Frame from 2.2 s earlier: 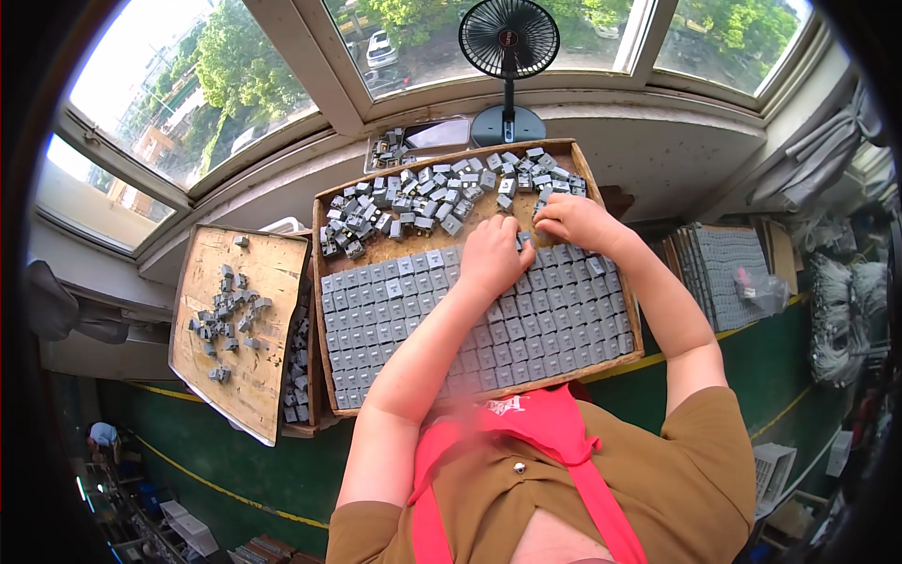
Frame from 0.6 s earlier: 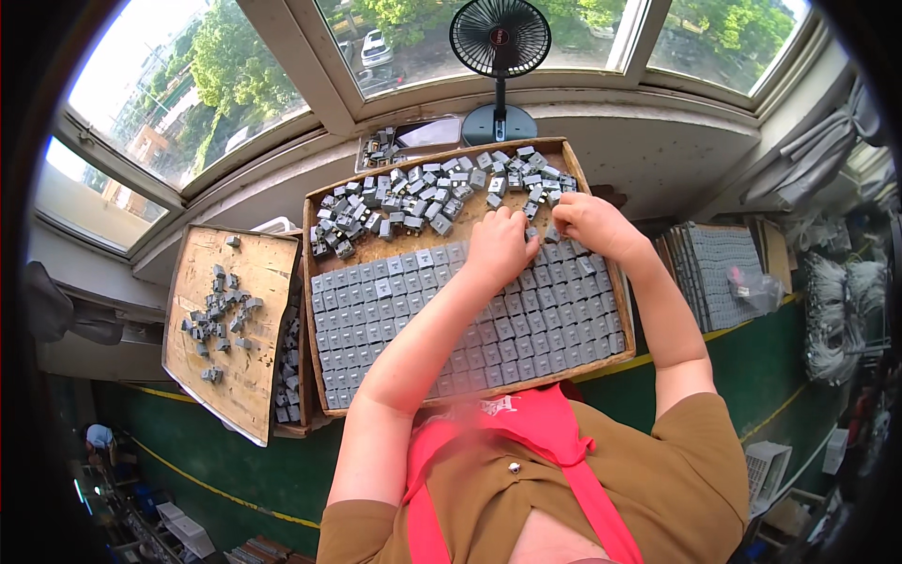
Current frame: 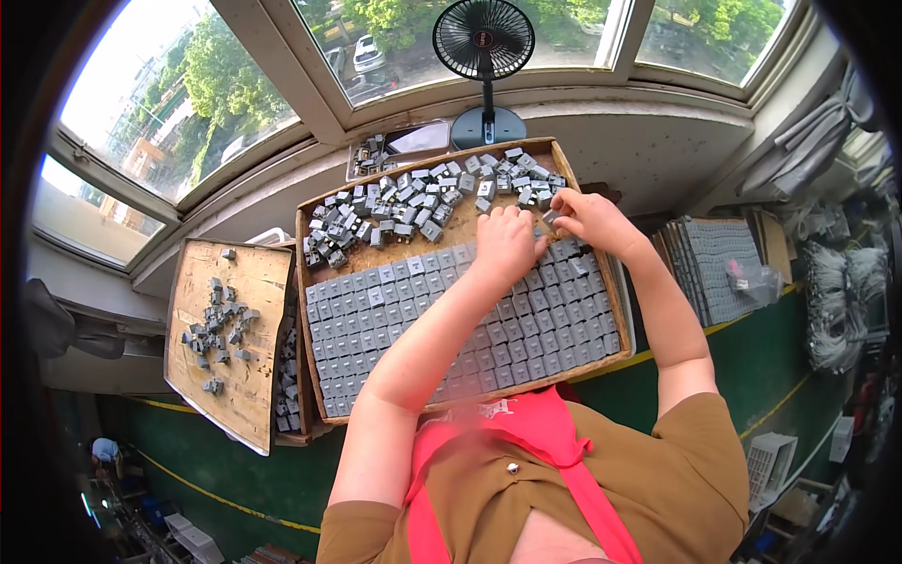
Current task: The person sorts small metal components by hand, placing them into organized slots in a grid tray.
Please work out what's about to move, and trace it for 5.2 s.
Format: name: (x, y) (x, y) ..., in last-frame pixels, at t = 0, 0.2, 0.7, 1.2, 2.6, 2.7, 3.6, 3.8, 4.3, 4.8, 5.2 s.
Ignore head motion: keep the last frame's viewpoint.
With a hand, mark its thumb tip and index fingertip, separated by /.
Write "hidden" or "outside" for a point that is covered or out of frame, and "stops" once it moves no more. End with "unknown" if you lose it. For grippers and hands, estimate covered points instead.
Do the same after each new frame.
handful of gray metal components: hidden hidden hidden hidden (317, 249) (317, 249) (327, 229) (280, 248) (242, 305) hidden hidden
left hand: (542, 239)/(523, 224) (544, 239)/(526, 223) (549, 236)/(528, 226) (567, 232)/(551, 221) (331, 279)/(327, 272) (332, 284)/(327, 276) (342, 280)/(338, 276) (341, 280)/(336, 276) (343, 283)/(334, 275) (332, 259)/(330, 249) (328, 254)/(326, 241)
right hand: (559, 220)/(562, 209) (561, 220)/(561, 212) (568, 212)/(567, 206) (563, 204)/(568, 190) (379, 251)/(356, 229) (347, 257)/(324, 229) (333, 236)/(331, 219) (268, 232)/(272, 228) (225, 287)/(233, 269) (360, 264)/(362, 259) (368, 258)/(360, 252)

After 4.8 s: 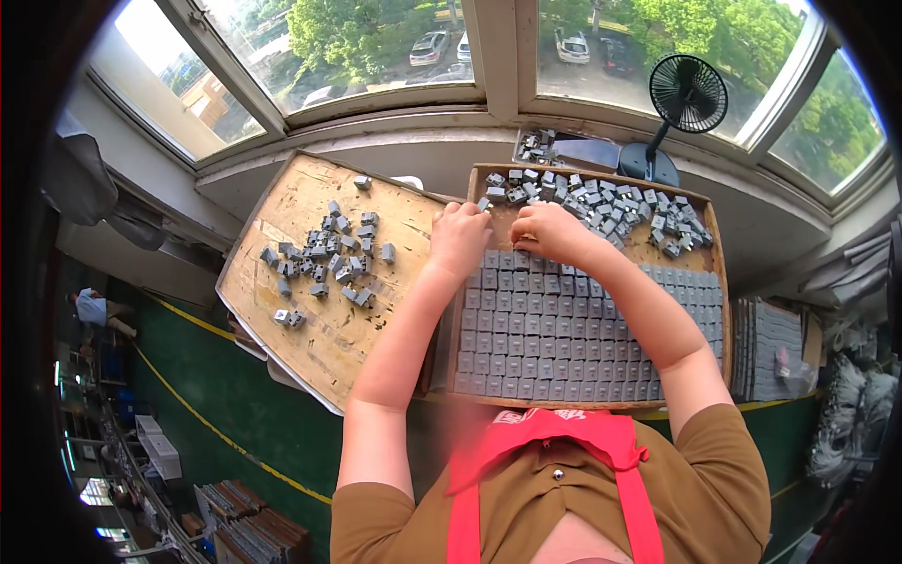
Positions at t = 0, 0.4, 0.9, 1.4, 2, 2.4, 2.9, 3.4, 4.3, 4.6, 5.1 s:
left hand: (485, 230)/(486, 219) (485, 223)/(484, 209) (491, 237)/(490, 235) (495, 234)/(488, 230) (518, 241)/(509, 232) (529, 240)/(527, 227) (536, 241)/(527, 228) (558, 247)/(534, 233) (553, 241)/(545, 227) (548, 249)/(546, 235) (569, 248)/(564, 237)
right hand: (519, 245)/(521, 241) (524, 242)/(517, 233) (508, 225)/(500, 221) (503, 205)/(498, 198) (548, 236)/(545, 231) (553, 243)/(559, 222) (565, 234)/(566, 231) (553, 217)/(554, 208) (580, 247)/(581, 231) (576, 242)/(568, 235) (597, 234)/(591, 225)

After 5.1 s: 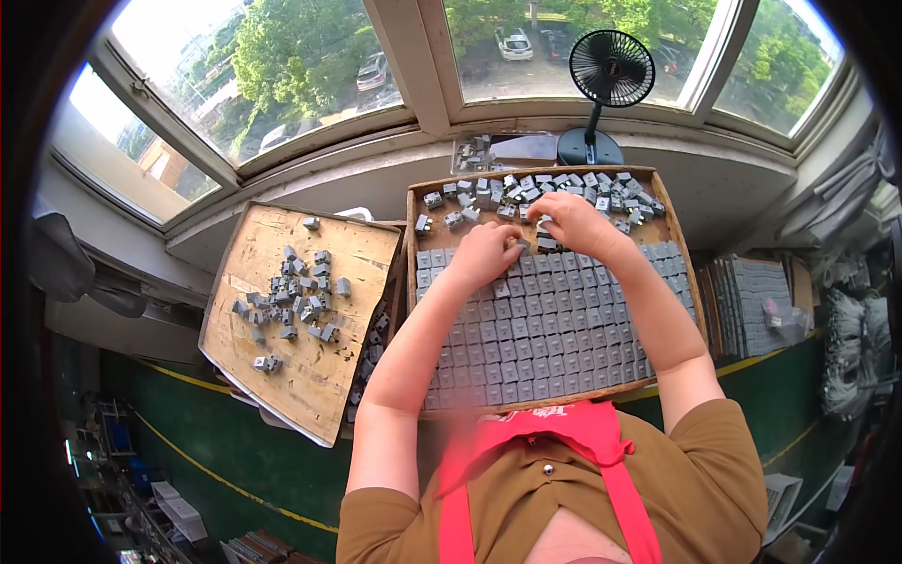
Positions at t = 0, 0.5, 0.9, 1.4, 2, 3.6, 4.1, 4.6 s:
left hand: (517, 249)/(512, 238) (542, 244)/(536, 237) (527, 242)/(518, 231) (534, 245)/(526, 237) (554, 245)/(537, 235) (587, 241)/(585, 230) (573, 241)/(568, 232) (585, 239)/(578, 228)
right hand: (542, 230)/(534, 221) (577, 229)/(579, 216) (546, 236)/(550, 224) (554, 224)/(549, 219) (570, 212)/(556, 202) (611, 224)/(610, 220) (611, 227)/(611, 215) (611, 237)/(604, 228)

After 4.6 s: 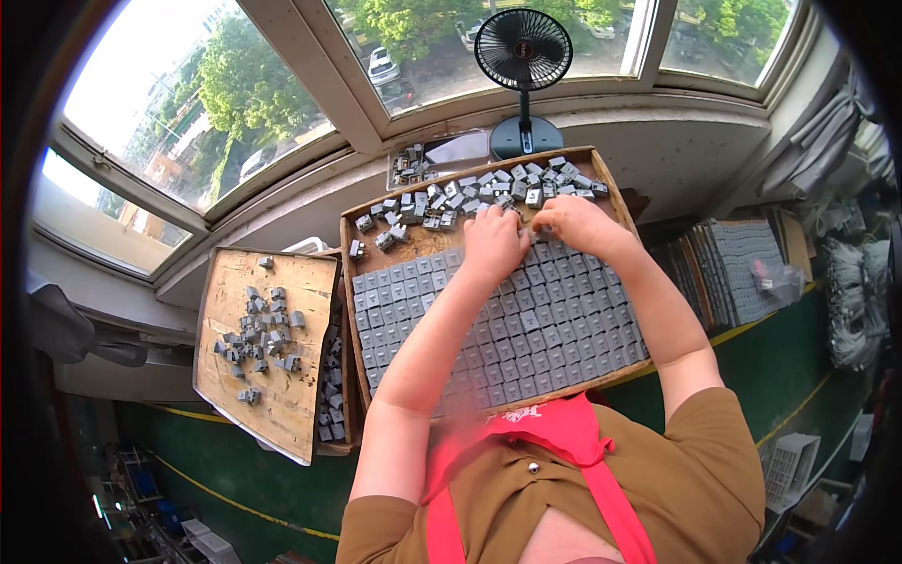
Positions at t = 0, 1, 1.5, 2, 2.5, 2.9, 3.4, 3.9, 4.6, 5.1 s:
small gray metal component: hidden hidden hidden hidden hidden (593, 194) (588, 194) (591, 212) (598, 217) (596, 217)
left hand: (527, 235)/(518, 224) (541, 238)/(525, 231) (557, 227)/(547, 213) (561, 197)/(560, 188) (565, 215)/(562, 203) (586, 227)/(579, 212) (601, 223)/(580, 210) (586, 230)/(568, 218) (601, 223)/(589, 209) (600, 223)/(583, 215)
right hand: (554, 228)/(546, 220) (548, 215)/(558, 203) (576, 200)/(581, 191) (598, 212)/(594, 205) (590, 205)/(588, 198) (598, 216)/(604, 207) (593, 197)/(593, 184) (593, 200)/(600, 196) (577, 186)/(579, 167) (615, 208)/(610, 202)

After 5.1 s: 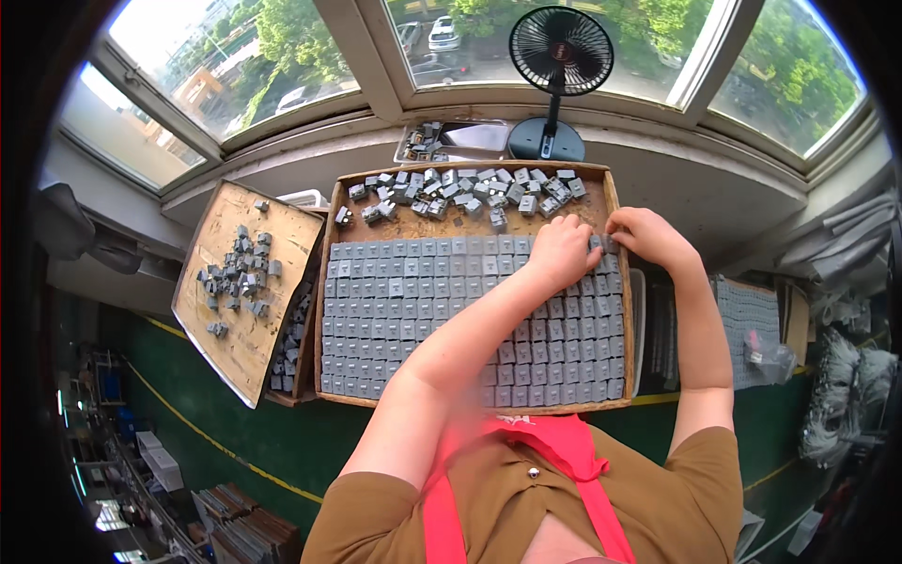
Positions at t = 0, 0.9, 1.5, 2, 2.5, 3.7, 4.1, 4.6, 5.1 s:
small gray metal component: hidden (380, 213) (382, 222) (394, 227) hidden hidden hidden hidden hidden
small gray metal component: hidden hidden hidden hidden hidden (413, 198) (428, 226) hidden hidden
left hand: (597, 250)/(582, 237) (353, 216)/(358, 207) (372, 233)/(361, 213) (379, 227)/(366, 217) (375, 226)/(372, 220) (408, 223)/(405, 214) (412, 226)/(401, 217) (420, 209)/(418, 193) (438, 216)/(430, 205)
right hand: (617, 240)/(614, 232) (405, 219)/(400, 212) (386, 228)/(392, 215) (399, 201)/(410, 192) (400, 225)/(401, 219) (417, 197)/(417, 187) (433, 218)/(447, 212) (461, 220)/(463, 204) (456, 211)/(461, 203)

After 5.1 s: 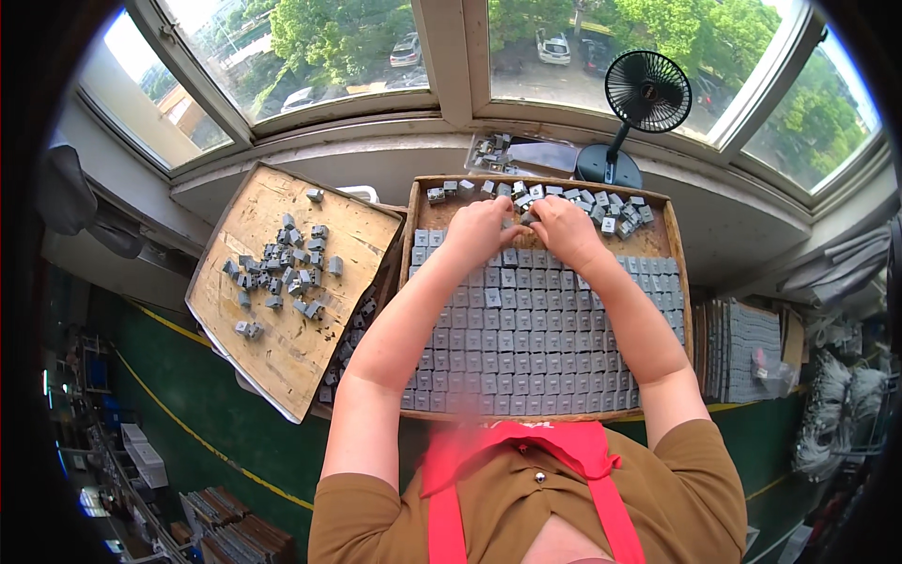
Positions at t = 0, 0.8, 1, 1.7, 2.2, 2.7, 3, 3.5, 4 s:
small gray metal component: hidden (521, 220) (527, 220) (521, 240) (540, 239) hidden hidden hidden hidden
small gray metal component: hidden hidden hidden hidden (557, 222) (559, 224) (567, 241) hidden hidden
left hand: (516, 227)/(506, 215) (520, 238)/(507, 227) (521, 229)/(508, 215) (524, 240)/(509, 231) (542, 240)/(532, 229) (559, 233)/(553, 216) (556, 242)/(556, 226) (576, 241)/(569, 229) (590, 235)/(594, 220)
right hand: (533, 224)/(538, 216) (531, 223)/(533, 207) (547, 237)/(555, 218) (538, 223)/(540, 217) (571, 241)/(583, 219) (567, 216)/(569, 201) (576, 236)/(571, 231) (596, 247)/(602, 239) (612, 240)/(614, 238)

